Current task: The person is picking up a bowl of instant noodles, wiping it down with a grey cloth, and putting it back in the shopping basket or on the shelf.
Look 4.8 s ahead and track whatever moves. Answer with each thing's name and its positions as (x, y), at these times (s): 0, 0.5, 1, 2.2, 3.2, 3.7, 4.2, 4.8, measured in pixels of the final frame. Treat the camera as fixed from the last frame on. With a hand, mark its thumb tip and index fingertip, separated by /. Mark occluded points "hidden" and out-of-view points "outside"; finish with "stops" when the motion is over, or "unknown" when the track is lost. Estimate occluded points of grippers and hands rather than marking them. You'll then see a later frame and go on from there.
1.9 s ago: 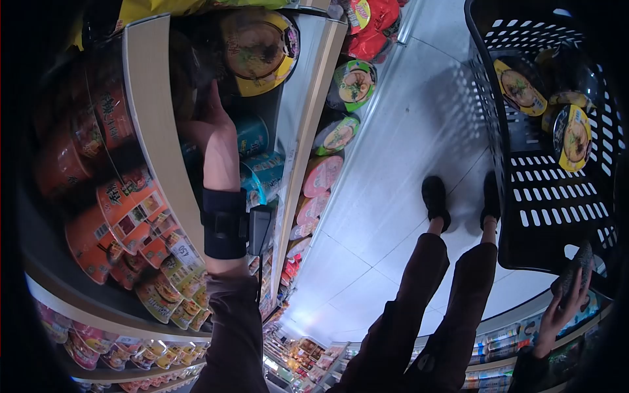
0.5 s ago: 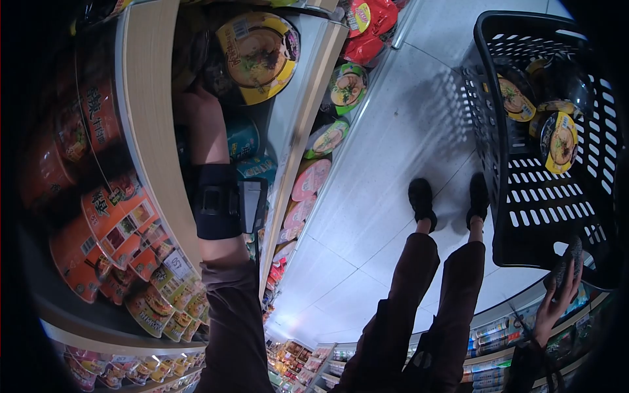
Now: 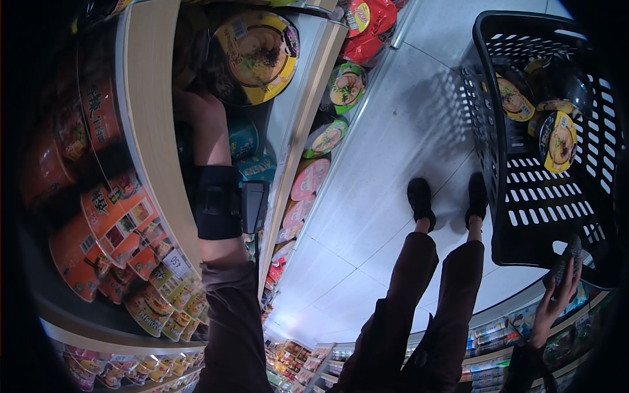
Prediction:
yellow and black instant noodle bowl: (566, 84) (566, 84) (566, 84) (566, 84) (570, 93) (587, 110) hidden hidden
grey cloth: (567, 261) (564, 263) (566, 266) (591, 275) hidden hidden hidden hidden
left hand: (192, 84)/(174, 83) (174, 83)/(176, 79) (241, 149)/(236, 135) (552, 223)/(559, 199) unknown
right hand: (559, 275)/(571, 255) (558, 275)/(571, 255) (558, 277)/(573, 257) (581, 286)/(600, 266) unknown

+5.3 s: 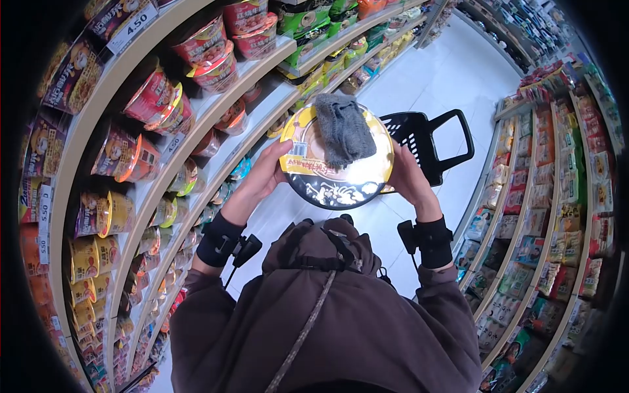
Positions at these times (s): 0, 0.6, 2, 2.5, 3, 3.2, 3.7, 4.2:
grey cloth: (343, 129) (355, 136) (299, 130) (321, 141) (358, 185) (335, 167) (304, 133) (324, 108)
left hand: (288, 138)/(299, 136) (321, 145)/(306, 108) (292, 132)/(298, 110) (309, 150)/(320, 126) (337, 190)/(362, 174) (320, 173)/(340, 153) (293, 144)/(301, 118) (310, 121)/(323, 98)
right hand: (398, 144)/(379, 132) (381, 173)/(379, 146) (367, 184)/(379, 150) (366, 173)/(377, 152) (375, 161)/(374, 148) (374, 162)/(374, 148) (371, 172)/(372, 154) (370, 170)/(373, 148)

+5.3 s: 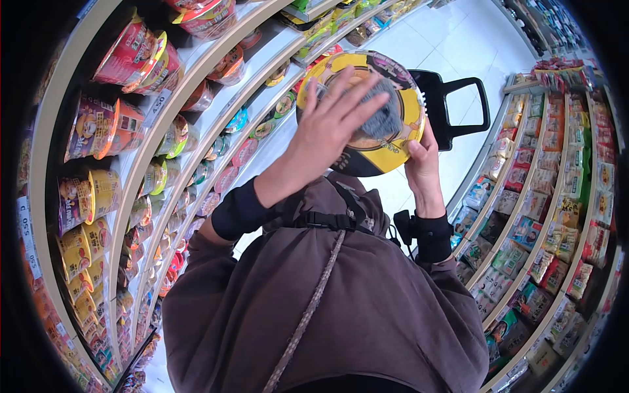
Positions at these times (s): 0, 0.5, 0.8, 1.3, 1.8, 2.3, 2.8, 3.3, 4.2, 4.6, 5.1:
yellow and black instant noodle bowl: (362, 114) (385, 107) (388, 106) (380, 125) (379, 132) (382, 135) (378, 130) (357, 141) (369, 134) (377, 123) (404, 109)
grey cloth: (371, 110) (309, 88) (305, 105) (311, 142) (337, 132) (358, 166) (358, 112) (365, 105) (343, 71) (325, 82) (373, 123)
left hand: (347, 117)/(384, 95) (300, 105)/(307, 78) (295, 90)/(312, 85) (334, 126)/(335, 97) (342, 166)/(339, 114) (345, 179)/(369, 164) (339, 126)/(366, 95) (360, 110)/(376, 85) (344, 74)/(345, 74) (322, 91)/(324, 71) (359, 133)/(378, 108)
right hand: (410, 137)/(411, 104) (438, 139)/(428, 111) (447, 143)/(429, 112) (441, 150)/(417, 123) (455, 138)/(400, 133) (431, 145)/(411, 131) (409, 162)/(404, 136) (387, 164)/(383, 136) (418, 157)/(402, 139) (429, 150)/(414, 131) (449, 147)/(430, 123)

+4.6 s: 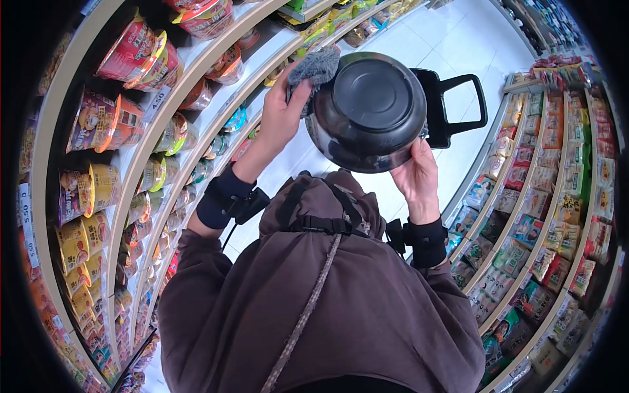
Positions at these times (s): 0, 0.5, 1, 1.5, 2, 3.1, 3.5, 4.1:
yellow and black instant noodle bowl: (367, 112) (392, 95) (392, 90) (387, 101) (351, 138) (343, 122) (356, 116) (362, 130)
grey cloth: (313, 73) (358, 106) (389, 147) (309, 69) (322, 67) (381, 155) (349, 177) (365, 104)
left hand: (311, 80)/(313, 62) (346, 118)/(361, 90) (380, 154)/(406, 150) (313, 87)/(308, 54) (304, 68)/(317, 56) (351, 168)/(390, 158) (350, 186)/(365, 184) (332, 108)/(376, 87)
right hand: (419, 138)/(404, 119) (439, 132)/(418, 109) (439, 130)/(424, 108) (439, 144)/(418, 123) (406, 163)/(389, 139) (394, 152)/(381, 132) (412, 139)/(395, 120) (408, 143)/(390, 123)

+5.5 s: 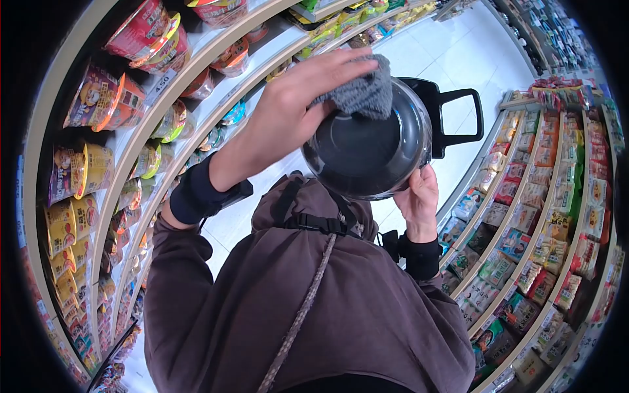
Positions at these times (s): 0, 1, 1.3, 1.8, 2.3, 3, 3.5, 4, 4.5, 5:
yellow and black instant noodle bowl: (368, 138) (378, 118) (377, 120) (375, 125) (353, 109) (357, 118) (359, 116) (345, 112) (361, 125) (374, 114)
grey cloth: (361, 88) (343, 113) (348, 115) (336, 120) (300, 97) (294, 75) (290, 60) (410, 140) (337, 66) (333, 76)
left hand: (322, 87)/(368, 60) (340, 142)/(381, 142) (343, 143)/(381, 136) (342, 158)/(366, 144) (331, 125)/(311, 76) (308, 106)/(326, 105) (294, 67)/(282, 35) (387, 148)/(428, 139) (314, 83)/(342, 58) (313, 99)/(328, 60)
right hand: (420, 171)/(404, 145) (424, 145)/(405, 124) (423, 144)/(405, 124) (391, 154)/(403, 128) (403, 148)/(408, 110) (413, 153)/(394, 126) (399, 150)/(401, 123) (374, 159)/(390, 125) (387, 166)/(410, 122) (405, 154)/(414, 122)

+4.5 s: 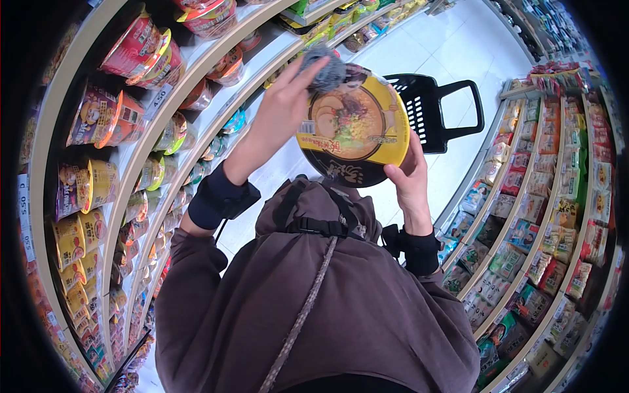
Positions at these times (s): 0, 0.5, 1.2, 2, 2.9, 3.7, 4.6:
yellow and black instant noodle bowl: (353, 125) (365, 113) (374, 106) (378, 117) (383, 84) (408, 133) (386, 174)
grey cloth: (323, 69) (319, 80) (388, 144) (294, 87) (348, 144) hidden hidden
left hand: (302, 88)/(328, 60) (302, 104)/(313, 64) (358, 159)/(399, 140) (285, 104)/(298, 81) (356, 110)/(358, 99) (373, 133)/(383, 123) (379, 143)/(372, 140)
right hand: (382, 164)/(403, 118) (399, 151)/(407, 118) (420, 142)/(415, 121) (440, 151)/(416, 127) (403, 134)/(397, 107) (396, 157)/(380, 150) (388, 182)/(381, 180)

